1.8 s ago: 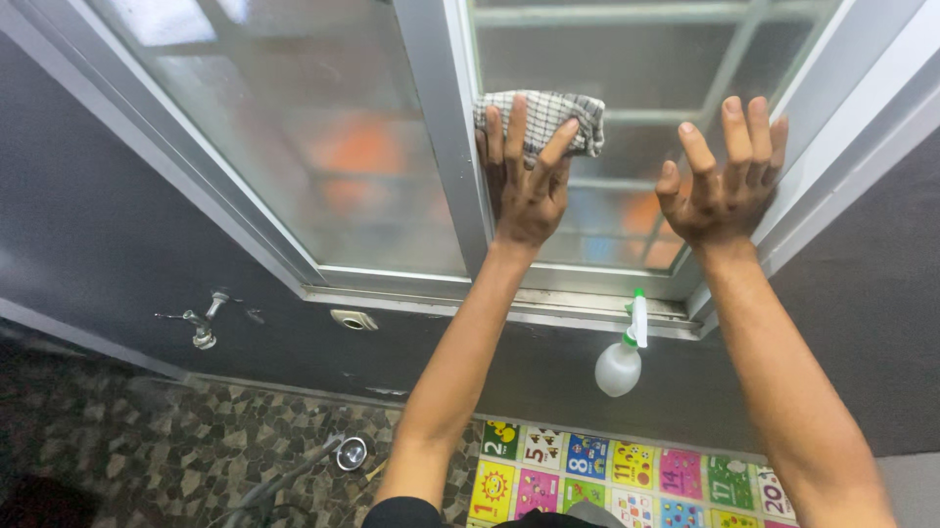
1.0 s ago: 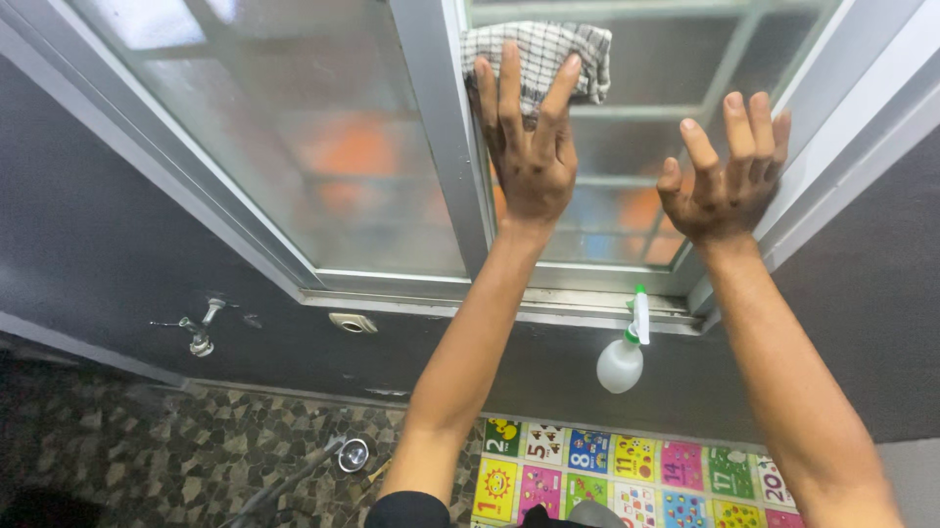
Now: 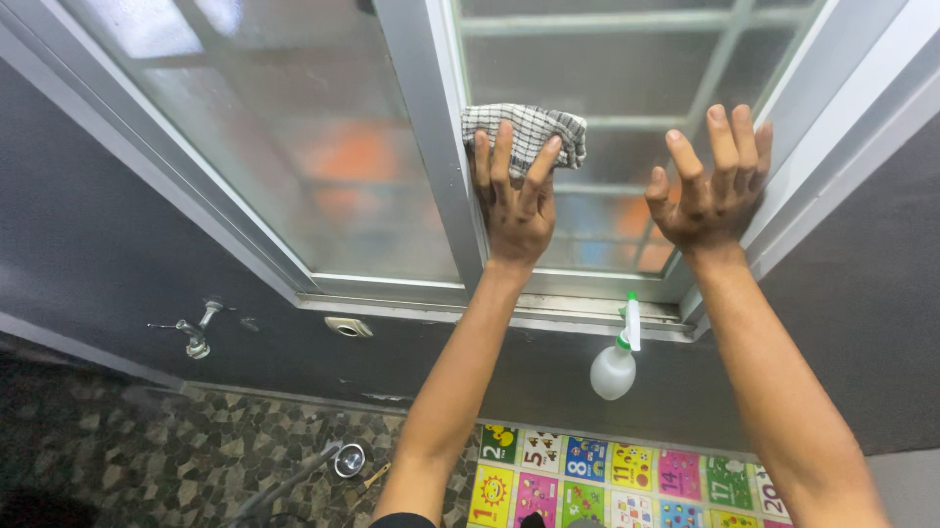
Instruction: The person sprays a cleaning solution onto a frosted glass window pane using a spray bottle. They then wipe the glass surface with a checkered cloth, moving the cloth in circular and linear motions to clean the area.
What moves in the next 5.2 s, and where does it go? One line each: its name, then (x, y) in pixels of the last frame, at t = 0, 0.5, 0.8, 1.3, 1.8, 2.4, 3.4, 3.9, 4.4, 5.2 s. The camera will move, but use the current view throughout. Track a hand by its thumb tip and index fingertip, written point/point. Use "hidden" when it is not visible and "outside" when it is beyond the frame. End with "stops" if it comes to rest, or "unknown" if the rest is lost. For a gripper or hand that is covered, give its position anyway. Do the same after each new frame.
black and white checkered cloth: (524, 138) (524, 120) (522, 90) (560, 125) (590, 78) (564, 68) (553, 119) (600, 108) (589, 81) (615, 82)
left hand: (551, 162)/(557, 141) (556, 149)/(564, 127) (555, 126)/(559, 97) (587, 154)/(602, 129) (616, 114)/(636, 84) (603, 108)/(614, 73) (583, 146)/(597, 121) (620, 144)/(642, 114) (625, 117)/(639, 81) (642, 121)/(662, 89)

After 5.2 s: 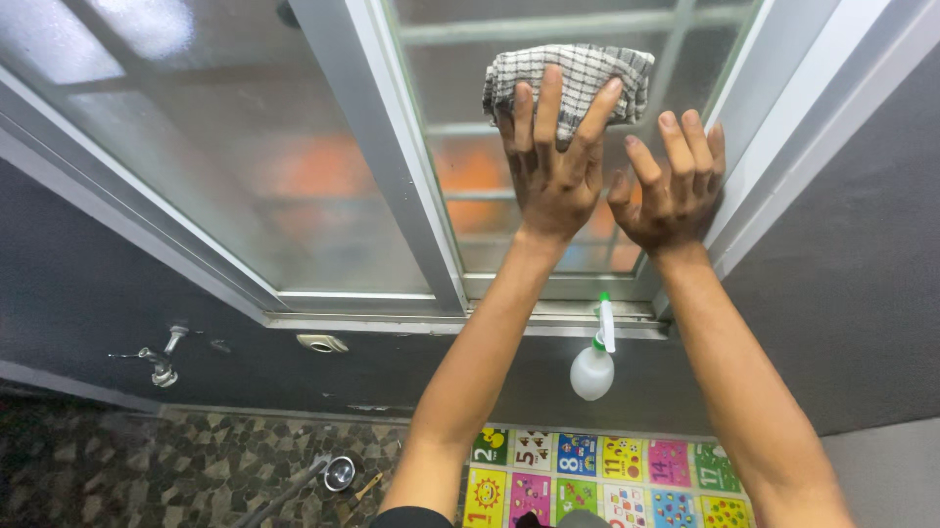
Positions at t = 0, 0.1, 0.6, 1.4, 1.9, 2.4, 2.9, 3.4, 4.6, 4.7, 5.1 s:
black and white checkered cloth: (567, 88) (558, 105) (484, 162) (484, 152) (494, 168) (487, 126) (489, 185) (483, 149) (489, 201) (486, 174) (493, 199)
left hand: (597, 126)/(613, 94) (582, 141)/(601, 111) (515, 189)/(518, 164) (516, 177)/(517, 152) (522, 193)/(529, 174) (527, 159)/(526, 134) (518, 211)/(518, 189) (516, 174)/(516, 157) (520, 228)/(518, 206) (522, 204)/(516, 177) (529, 223)/(522, 205)

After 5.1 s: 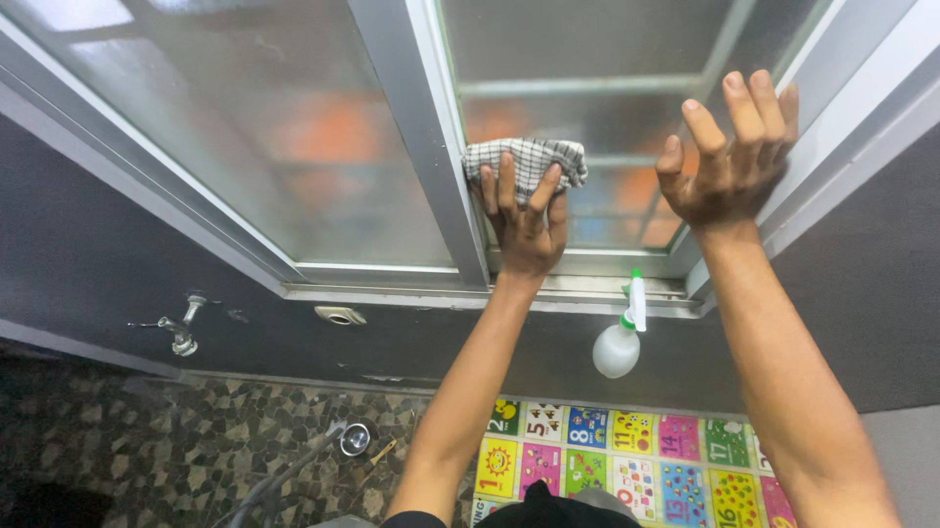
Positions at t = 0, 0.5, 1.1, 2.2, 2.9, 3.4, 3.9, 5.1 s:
black and white checkered cloth: (526, 166) (523, 127) (520, 145) (530, 169) (528, 172) (522, 146) (525, 222) (522, 197)
left hand: (564, 193)/(558, 173) (564, 164)/(562, 136) (548, 177)/(554, 151) (557, 191)/(564, 175) (557, 201)/(561, 180) (548, 177)/(553, 155) (548, 239)/(550, 224) (549, 222)/(550, 206)
right hand: (678, 144)/(692, 107) (674, 142)/(690, 110) (679, 144)/(691, 107) (680, 144)/(694, 107) (655, 216)/(650, 192) (647, 219)/(651, 192) stops

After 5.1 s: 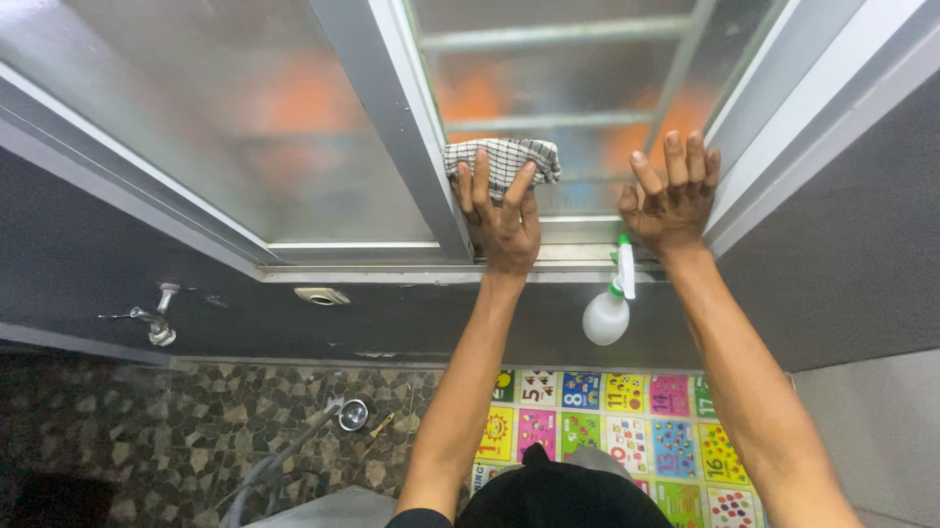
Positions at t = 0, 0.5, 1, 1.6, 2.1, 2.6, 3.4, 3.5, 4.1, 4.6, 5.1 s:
black and white checkered cloth: (502, 164) (510, 196) (511, 191) (513, 169) (512, 187) (513, 206) (492, 194) (488, 174) (487, 195) (515, 206) (516, 172)
left hand: (531, 190)/(531, 173) (539, 214)/(541, 200) (539, 209)/(539, 195) (545, 191)/(541, 171) (539, 207)/(536, 187) (537, 216)/(517, 203) (511, 212)/(477, 191) (510, 193)/(480, 178) (522, 216)/(489, 194) (538, 226)/(519, 201) (545, 204)/(520, 172)

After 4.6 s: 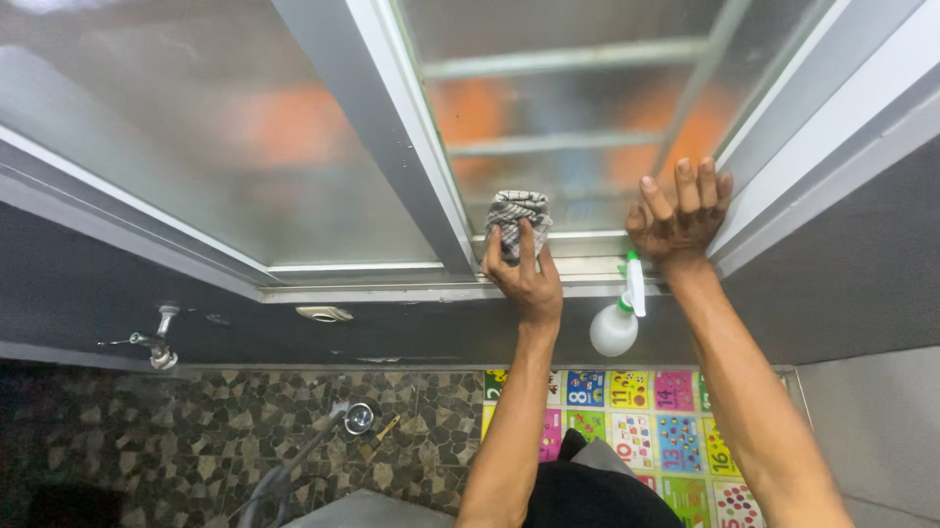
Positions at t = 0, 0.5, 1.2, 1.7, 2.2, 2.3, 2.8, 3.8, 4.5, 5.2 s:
black and white checkered cloth: (519, 223) (519, 191) (524, 202) (509, 216) (514, 224) (504, 225) (537, 211) (496, 204) (505, 196) (514, 195)
left hand: (542, 242)/(523, 220) (550, 222)/(524, 193) (545, 237)/(529, 205) (533, 240)/(512, 212) (531, 246)/(517, 221) (524, 245)/(503, 221) (550, 241)/(541, 214) (516, 231)/(497, 204) (525, 217)/(509, 196) (531, 217)/(524, 192)
right hand: (639, 203)/(645, 177) (633, 206)/(644, 177) (607, 275)/(618, 238) (601, 277)/(616, 234) stops

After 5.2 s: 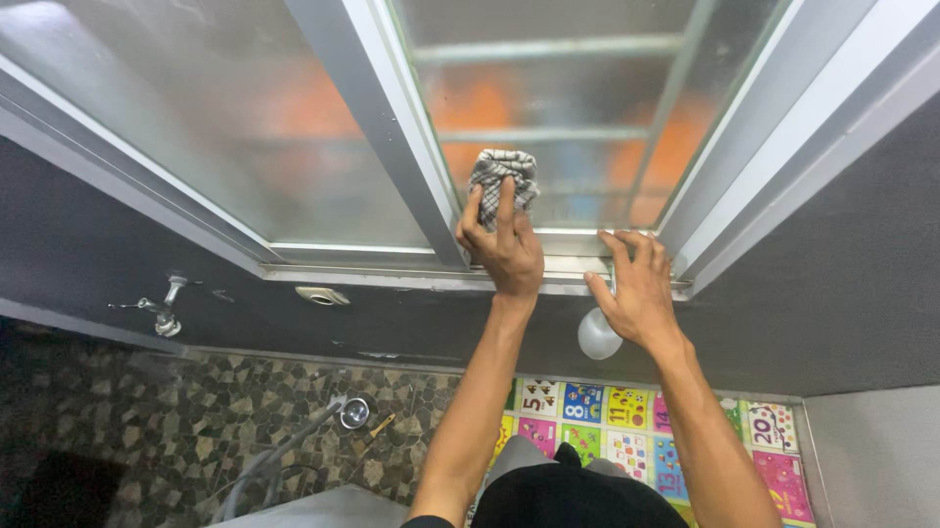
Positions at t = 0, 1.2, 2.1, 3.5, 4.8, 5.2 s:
black and white checkered cloth: (504, 185) (516, 191) (486, 194) (516, 206) (537, 217) (522, 215)
left hand: (520, 208)/(512, 181) (528, 214)/(523, 190) (506, 215)/(486, 190) (529, 231)/(515, 206) (544, 242)/(537, 222) (538, 238)/(524, 219)

